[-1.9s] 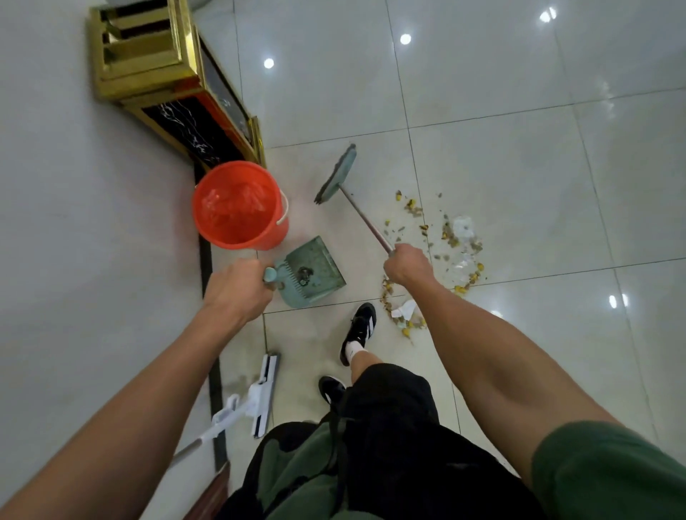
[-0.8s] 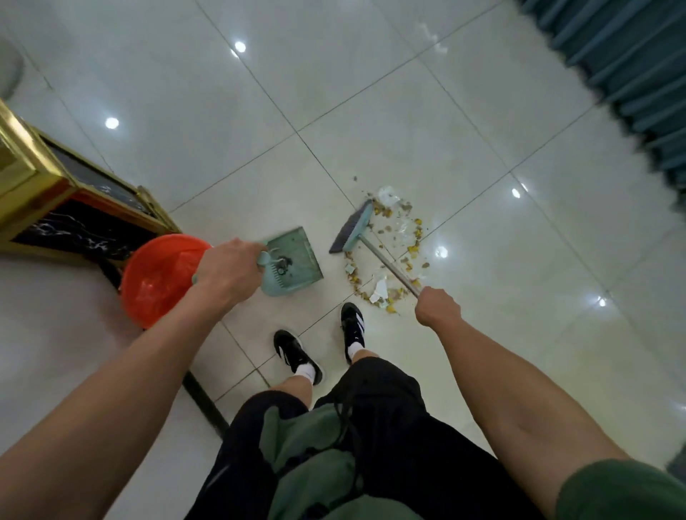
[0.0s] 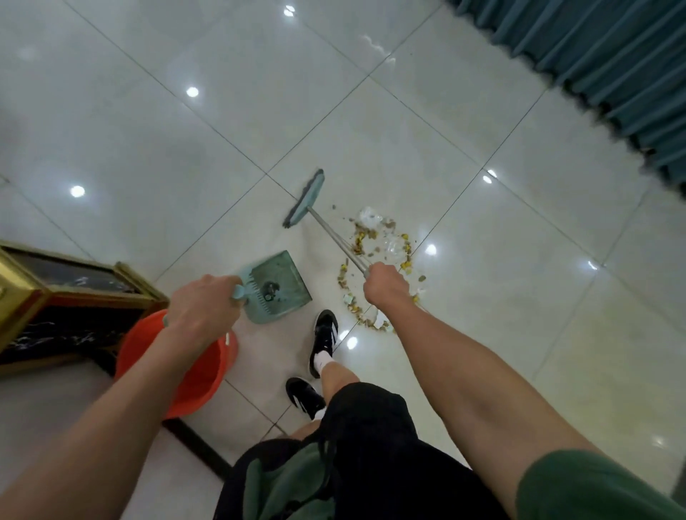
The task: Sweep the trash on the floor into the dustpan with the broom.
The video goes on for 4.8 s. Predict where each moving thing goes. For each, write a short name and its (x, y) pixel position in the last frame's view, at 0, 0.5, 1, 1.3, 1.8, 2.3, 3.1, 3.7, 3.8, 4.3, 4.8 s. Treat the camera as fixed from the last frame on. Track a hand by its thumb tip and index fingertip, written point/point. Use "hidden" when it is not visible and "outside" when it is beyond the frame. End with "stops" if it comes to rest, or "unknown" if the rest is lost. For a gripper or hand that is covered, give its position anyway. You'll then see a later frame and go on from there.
teal broom with metal handle: (312, 211) (341, 180) (370, 241) (368, 275) (376, 231) (413, 206) (420, 231) (411, 215) (425, 208) (459, 219) (426, 211)
teal long-handled dustpan: (274, 288) (290, 225) (303, 249) (292, 275) (305, 273) (351, 232) (385, 195) (370, 169) (375, 173) (397, 176) (402, 143)
pile of paper scraps and yellow peels: (376, 257) (376, 257) (384, 276) (387, 284) (388, 278) (388, 278) (395, 279) (392, 265) (399, 266) (399, 266) (398, 244)
left hand: (235, 294)/(238, 296) (259, 233)/(265, 231) (275, 248)/(284, 243) (271, 267)/(276, 266) (280, 259)/(284, 261) (327, 221)/(331, 223) (374, 171)/(377, 178) (364, 138)/(367, 145) (368, 141)/(371, 145) (387, 135)/(391, 140) (400, 110)/(402, 118)
right hand: (379, 286)/(373, 284) (380, 246)/(379, 241) (392, 326)/(393, 316) (383, 368)/(385, 362) (392, 340)/(387, 334) (402, 272)/(405, 268) (401, 316)/(400, 317) (361, 303)/(362, 301) (367, 296)/(373, 292) (401, 257)/(402, 260) (355, 234)/(357, 240)

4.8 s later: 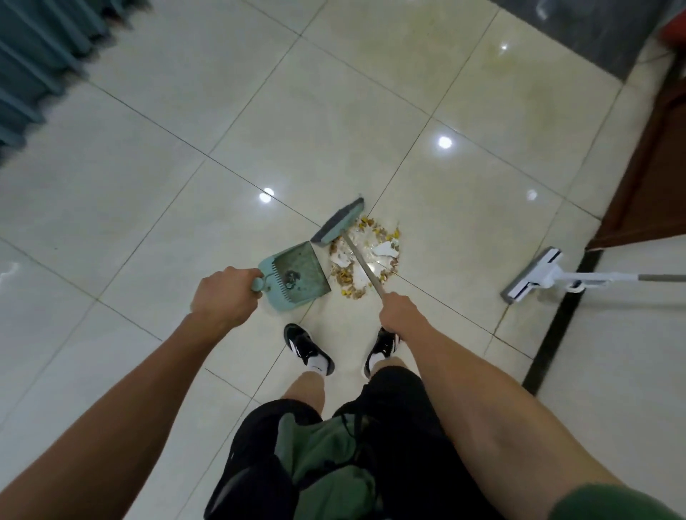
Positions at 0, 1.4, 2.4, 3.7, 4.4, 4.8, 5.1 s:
teal broom with metal handle: (346, 237) (409, 254) (354, 269) (403, 285) (326, 307) (289, 316) (264, 327)
teal long-handled dustpan: (294, 277) (329, 308) (259, 329) (313, 306) (289, 314) (263, 323) (246, 326)
pile of paper scraps and yellow peels: (364, 256) (383, 282) (336, 301) (365, 285) (316, 307) (290, 317) (272, 320)
left hand: (257, 286)/(261, 280) (289, 314)/(292, 310) (227, 316)/(232, 317) (274, 312)/(276, 313) (260, 319)/(264, 318) (241, 322)/(245, 324) (222, 324)/(227, 326)
right hand: (390, 309)/(388, 305) (412, 319)/(414, 308) (363, 386)/(360, 385) (409, 371)/(410, 365) (338, 414)/(339, 408) (308, 432)/(311, 426) (293, 444)/(292, 435)

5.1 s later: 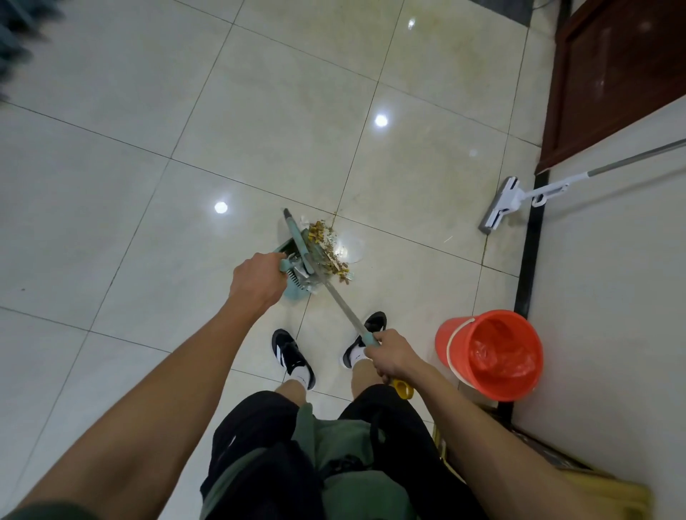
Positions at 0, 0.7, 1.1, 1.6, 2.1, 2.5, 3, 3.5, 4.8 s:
teal broom with metal handle: (314, 266) (311, 228) (314, 212) (329, 239) (352, 263) (390, 242) (374, 258) (302, 269) (284, 237)
teal long-handled dustpan: (299, 267) (294, 283) (283, 276) (279, 268) (295, 271) (316, 279) (296, 270) (277, 270) (224, 280)
pile of paper scraps and yellow peels: (319, 257) (297, 280) (287, 274) (282, 265) (297, 269) (315, 276) (301, 268) (282, 268) (236, 277)
left hand: (277, 270)/(280, 272) (259, 290)/(259, 294) (248, 287)/(249, 291) (246, 269)/(251, 269) (262, 264)/(266, 266) (282, 279)/(285, 278) (257, 267)/(262, 268) (246, 264)/(258, 262) (168, 282)/(164, 286)
right hand: (374, 356)/(368, 352) (387, 333)/(382, 319) (355, 290)/(355, 293) (365, 314)/(367, 302) (398, 341)/(386, 332) (434, 368)/(427, 359) (391, 356)/(390, 349) (333, 362)/(334, 355) (335, 317)/(335, 309)

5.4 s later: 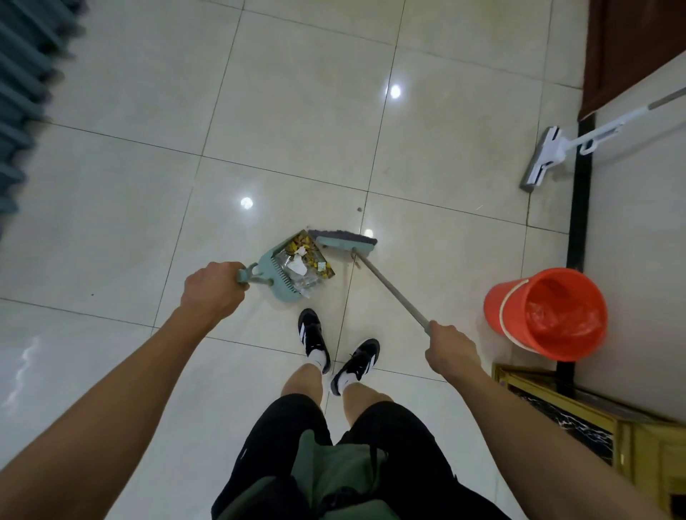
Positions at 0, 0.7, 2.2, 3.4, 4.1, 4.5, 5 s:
teal broom with metal handle: (358, 254) (377, 193) (377, 262) (277, 253) (287, 227) (259, 259) (231, 275)
teal long-handled dustpan: (295, 267) (303, 261) (303, 287) (249, 269) (226, 276) (226, 274) (225, 282)
pile of paper scraps and yellow peels: (302, 263) (310, 259) (312, 283) (257, 267) (232, 273) (230, 269) (227, 285)
left hand: (240, 280)/(240, 283) (257, 277)/(259, 279) (254, 285)/(256, 285) (205, 263)/(206, 266) (172, 275)/(169, 279) (194, 288)/(195, 283) (201, 293)/(201, 296)
right hand: (440, 344)/(435, 334) (428, 288)/(429, 276) (422, 373)/(421, 365) (321, 347)/(322, 342) (334, 310)/(334, 304) (315, 337)/(315, 343) (300, 351)/(301, 368)

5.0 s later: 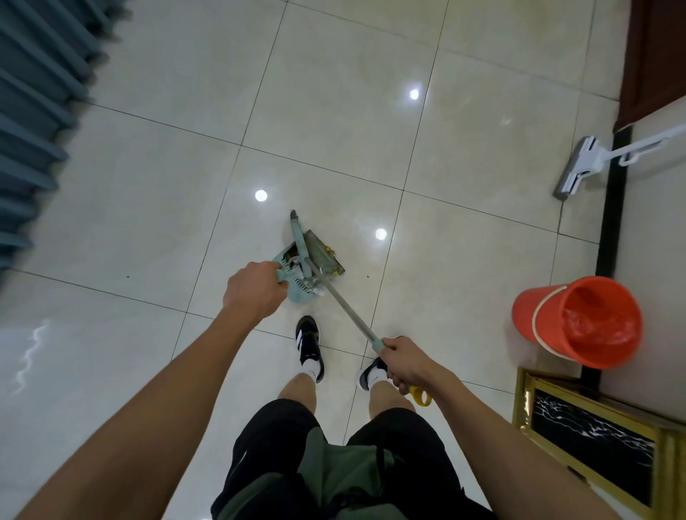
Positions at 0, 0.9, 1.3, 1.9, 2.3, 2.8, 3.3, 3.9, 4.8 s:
teal broom with metal handle: (310, 263) (319, 227) (321, 233) (362, 282) (373, 275) (358, 262) (298, 296) (278, 304) (311, 273)
teal long-handled dustpan: (305, 269) (283, 282) (274, 277) (297, 306) (295, 325) (274, 312) (264, 312) (255, 321) (243, 310)
pile of paper scraps and yellow peels: (308, 272) (283, 280) (276, 275) (301, 305) (297, 323) (275, 309) (266, 308) (257, 317) (241, 309)
left hand: (284, 278)/(281, 282) (239, 286)/(240, 289) (238, 285)/(237, 289) (252, 312)/(253, 309) (248, 316)/(247, 315) (230, 305)/(228, 309) (227, 314)/(228, 317) (212, 318)/(213, 323) (198, 305)/(199, 312)
right hand: (378, 341)/(377, 357) (380, 311)/(374, 309) (364, 313)/(364, 300) (413, 366)/(403, 354) (427, 379)/(422, 364) (405, 363)/(405, 348) (347, 393)/(342, 390) (346, 398)/(345, 398) (369, 378)/(366, 366)

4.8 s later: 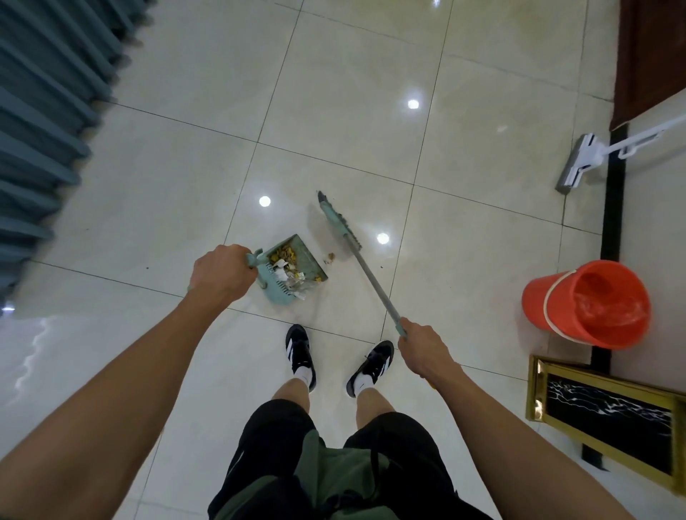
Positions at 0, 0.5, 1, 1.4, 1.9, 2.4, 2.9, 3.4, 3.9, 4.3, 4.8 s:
teal broom with metal handle: (348, 240) (314, 260) (308, 248) (379, 250) (408, 272) (360, 272) (319, 264) (276, 260) (281, 265) (271, 260) (408, 258)
teal long-handled dustpan: (289, 270) (290, 270) (283, 283) (293, 292) (326, 293) (294, 287) (262, 282) (252, 283) (235, 285) (241, 282) (334, 264)
pile of paper scraps and yellow peels: (287, 269) (288, 266) (279, 281) (290, 288) (323, 289) (292, 285) (262, 279) (249, 280) (234, 284) (238, 282) (333, 261)
left hand: (249, 264)/(249, 271) (258, 275)/(254, 281) (246, 282)/(247, 285) (260, 283)/(260, 288) (293, 287)/(289, 291) (257, 283)/(255, 290) (216, 273)/(217, 281) (218, 269)/(220, 271) (198, 278)/(197, 283) (206, 270)/(207, 275) (298, 242)/(295, 248)
right hand: (407, 335)/(402, 327) (381, 343)/(381, 332) (381, 338)/(381, 324) (421, 347)/(418, 346) (431, 358)/(428, 356) (370, 355)/(370, 351) (349, 352)/(346, 346) (344, 356)/(340, 355) (335, 350)/(333, 344) (339, 349)/(338, 348) (426, 358)/(422, 354)

